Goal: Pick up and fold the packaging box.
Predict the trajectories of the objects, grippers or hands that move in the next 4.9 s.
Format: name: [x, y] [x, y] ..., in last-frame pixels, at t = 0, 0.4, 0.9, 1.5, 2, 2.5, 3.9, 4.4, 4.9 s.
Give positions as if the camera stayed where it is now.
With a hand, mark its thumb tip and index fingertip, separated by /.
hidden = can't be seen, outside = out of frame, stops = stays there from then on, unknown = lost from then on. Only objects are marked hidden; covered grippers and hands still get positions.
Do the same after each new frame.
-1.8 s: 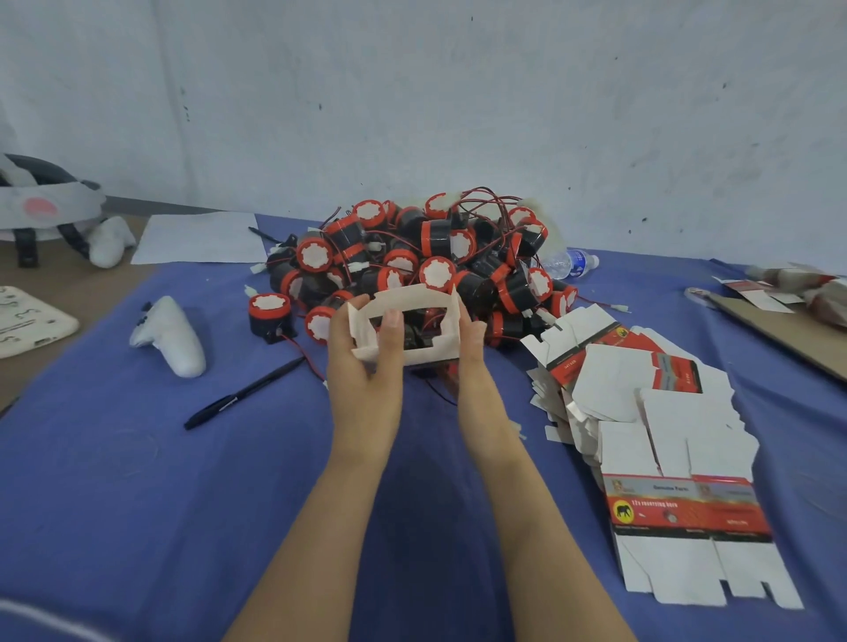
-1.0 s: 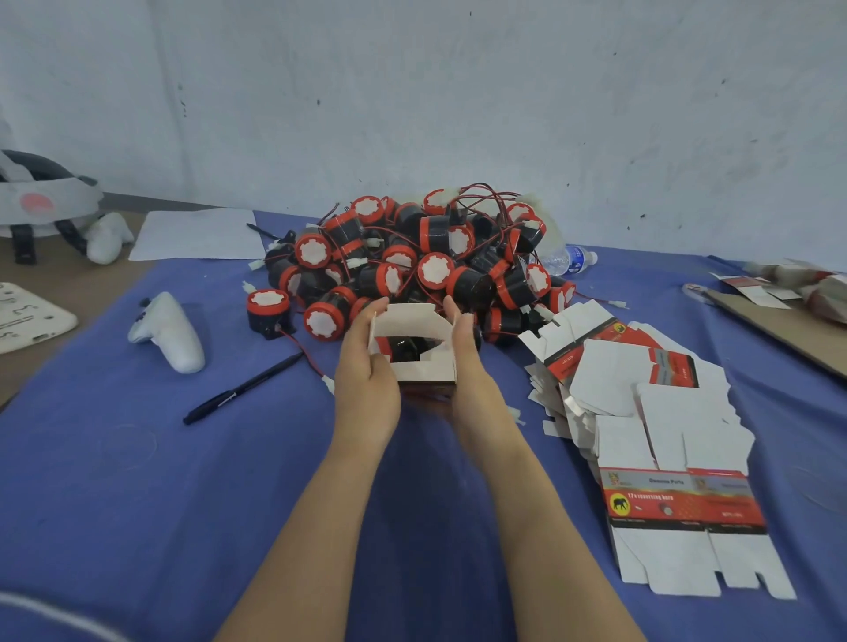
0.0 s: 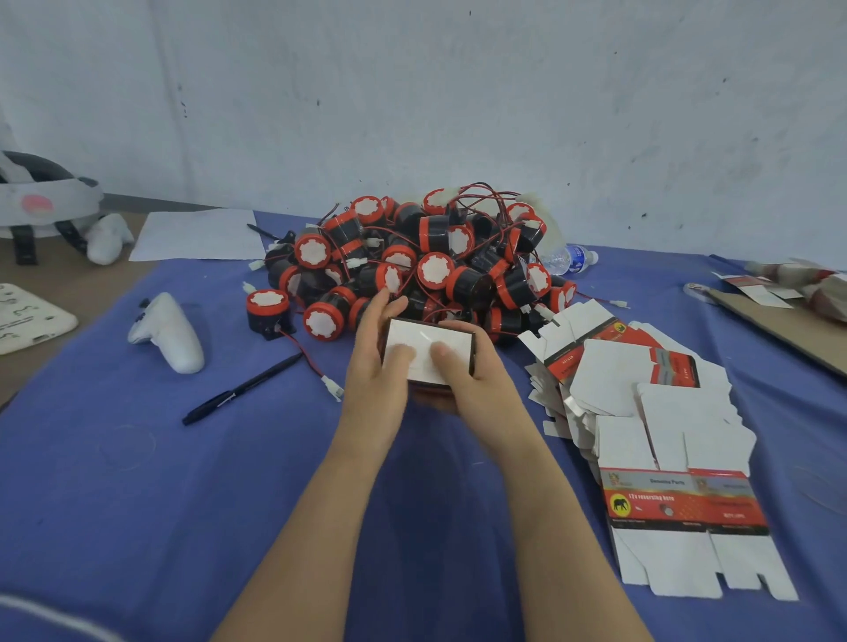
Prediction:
red and white packaging box: [427, 355] [430, 355] [430, 357] [425, 354] [431, 333] [400, 332] [436, 355] [426, 349] [420, 358]
left hand: [402, 347]/[402, 285] [404, 331]/[412, 285] [412, 360]/[423, 301] [414, 352]/[410, 300] [410, 315]/[423, 308] [400, 315]/[346, 293] [424, 330]/[435, 318] [414, 323]/[397, 317] [382, 348]/[395, 337]
right hand: [434, 345]/[436, 326] [455, 318]/[439, 316] [464, 316]/[438, 323] [469, 315]/[438, 307] [461, 319]/[461, 282] [399, 366]/[406, 375] [447, 322]/[421, 329] [409, 385]/[412, 366] [462, 335]/[455, 318]

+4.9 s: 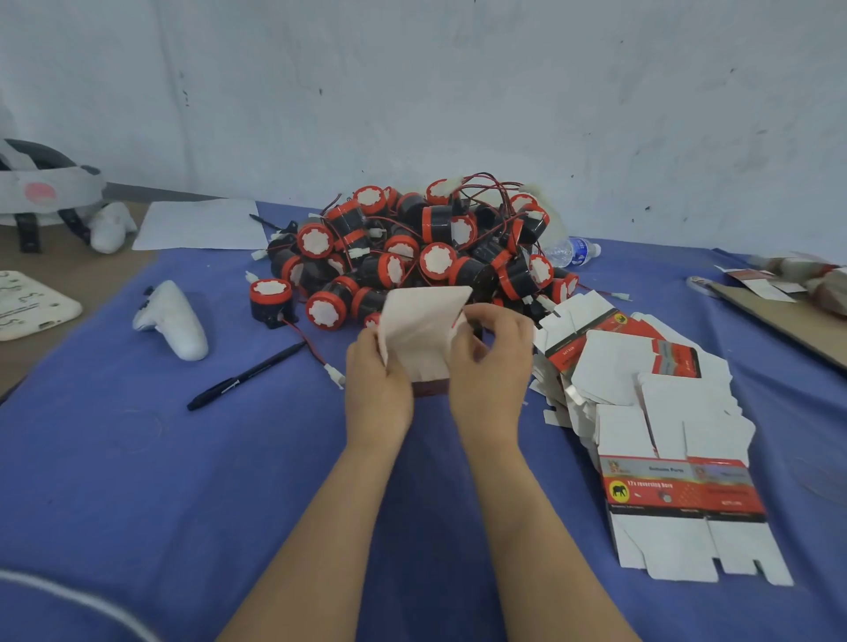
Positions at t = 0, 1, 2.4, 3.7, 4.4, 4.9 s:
red and white packaging box: [422, 347] [441, 348] [432, 361] [443, 349] [435, 384] [437, 385]
left hand: [384, 337]/[397, 325] [411, 339]/[412, 306] [378, 295]/[445, 316] [430, 327]/[415, 339] [376, 360]/[387, 355] [371, 338]/[351, 321]
right hand: [464, 323]/[458, 307] [451, 342]/[441, 339] [454, 348]/[441, 356] [488, 330]/[489, 311] [494, 372]/[479, 377] [471, 352]/[472, 360]

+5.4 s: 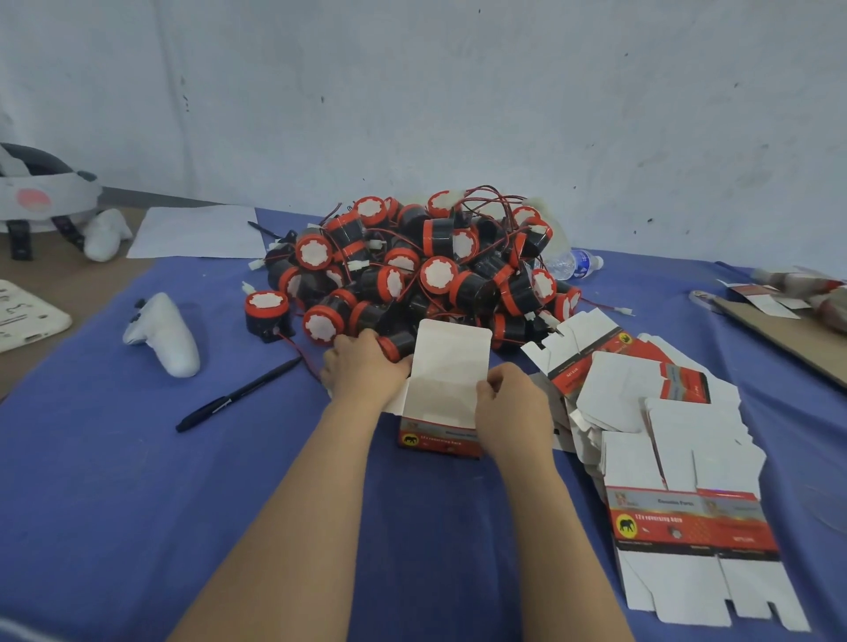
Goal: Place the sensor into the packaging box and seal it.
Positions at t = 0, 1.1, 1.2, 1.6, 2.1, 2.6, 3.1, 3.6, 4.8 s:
red and white packaging box: [443, 406] [416, 412] [411, 413] [401, 409] [407, 410] [410, 407] [423, 405] [421, 395] [423, 394]
black and red wired sensor: [393, 347] [430, 369] [416, 375] [403, 378] [414, 382] [409, 400] [409, 400] [410, 392] [409, 389]
left hand: [410, 352]/[371, 336] [373, 338]/[352, 332] [378, 348]/[368, 348] [362, 359]/[356, 347] [367, 361]/[359, 343] [402, 371]/[368, 347] [414, 383]/[350, 329] [412, 376]/[339, 327] [400, 369]/[324, 337]
right hand: [487, 378]/[483, 382] [405, 385]/[438, 363] [395, 391]/[424, 368] [385, 378]/[422, 342] [392, 384]/[431, 345] [410, 386]/[409, 401] [471, 425]/[478, 426] [432, 365]/[424, 376] [471, 355]/[460, 340]

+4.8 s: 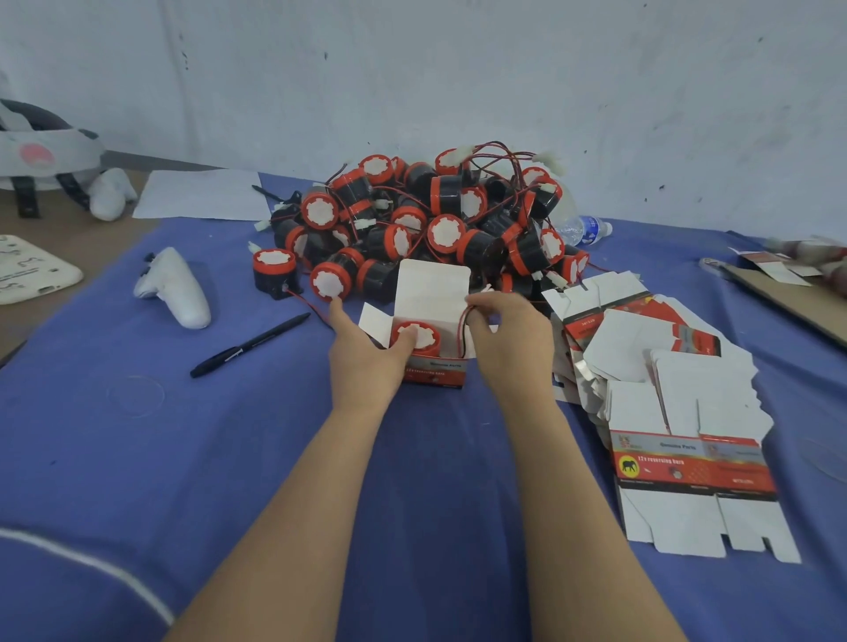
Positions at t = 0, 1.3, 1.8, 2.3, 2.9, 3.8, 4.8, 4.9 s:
left hand: [408, 323]/[332, 291] [413, 328]/[345, 287] [411, 329]/[345, 287] [412, 328]/[345, 285] [414, 329]/[349, 282] [416, 328]/[352, 283] [414, 331]/[358, 281] [413, 330]/[359, 280]
right hand: [479, 308]/[468, 294] [464, 331]/[458, 329] [448, 318]/[455, 327] [468, 317]/[464, 320] [466, 331]/[451, 331] [467, 319]/[458, 328] [472, 333]/[479, 307] [468, 333]/[500, 305]

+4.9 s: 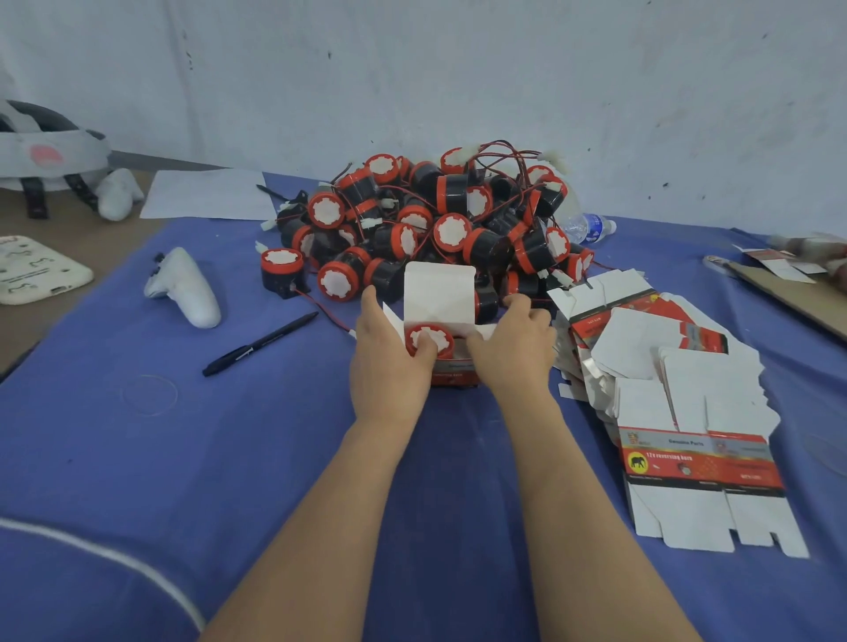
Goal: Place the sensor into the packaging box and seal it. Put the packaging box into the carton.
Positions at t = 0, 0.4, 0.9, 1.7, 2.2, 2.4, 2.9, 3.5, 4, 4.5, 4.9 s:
red and white packaging box: [439, 347] [432, 341] [444, 356] [436, 350] [435, 343] [446, 319] outside hidden hidden hidden hidden
red and white packaging box: [700, 461] [700, 461] [700, 461] [700, 461] [700, 461] [700, 461] [700, 461] [700, 461] [702, 440] [684, 328] [440, 262]
left hand: [421, 328]/[367, 279] [439, 329]/[421, 318] [399, 333]/[423, 316] [406, 319]/[439, 315] [407, 327]/[405, 309] [432, 301]/[410, 277] outside outside [630, 391]/[570, 374] [601, 273]/[535, 249] [416, 249]/[375, 229]
right hand: [475, 331]/[506, 303] [443, 316]/[444, 337] [457, 340]/[451, 306] [454, 320]/[431, 310] [450, 334]/[446, 323] [470, 319]/[475, 294] unknown

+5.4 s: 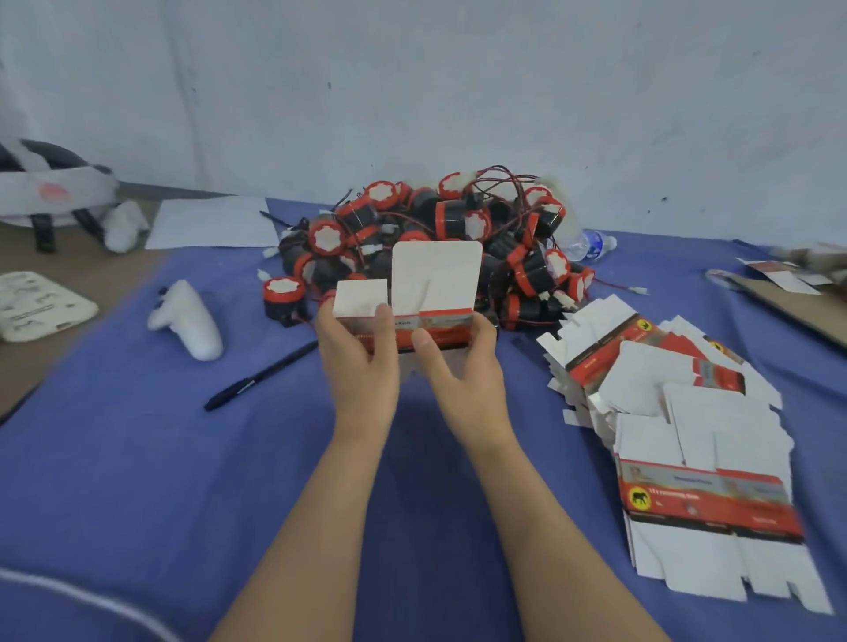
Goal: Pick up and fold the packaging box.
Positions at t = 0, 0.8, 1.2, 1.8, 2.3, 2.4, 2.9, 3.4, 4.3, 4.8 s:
red and white packaging box: [409, 324] [428, 333] [427, 318] [464, 346] [442, 337] [445, 337] [413, 330] [439, 320] [447, 346] [451, 361]
left hand: [381, 304]/[345, 287] [406, 312]/[375, 306] [405, 319]/[382, 295] [431, 319]/[439, 301] [400, 303]/[415, 279] [412, 307]/[418, 280] [367, 295]/[398, 290] [418, 298]/[399, 272] [461, 318]/[408, 278] [406, 324]/[412, 289]
right hand: [419, 333]/[449, 305] [461, 316]/[470, 328] [431, 324]/[456, 303] [502, 303]/[458, 332] [466, 315]/[483, 289] [483, 309]/[484, 290] [406, 386]/[439, 293] [456, 318]/[483, 293] [500, 292]/[467, 280] [474, 305]/[476, 279]

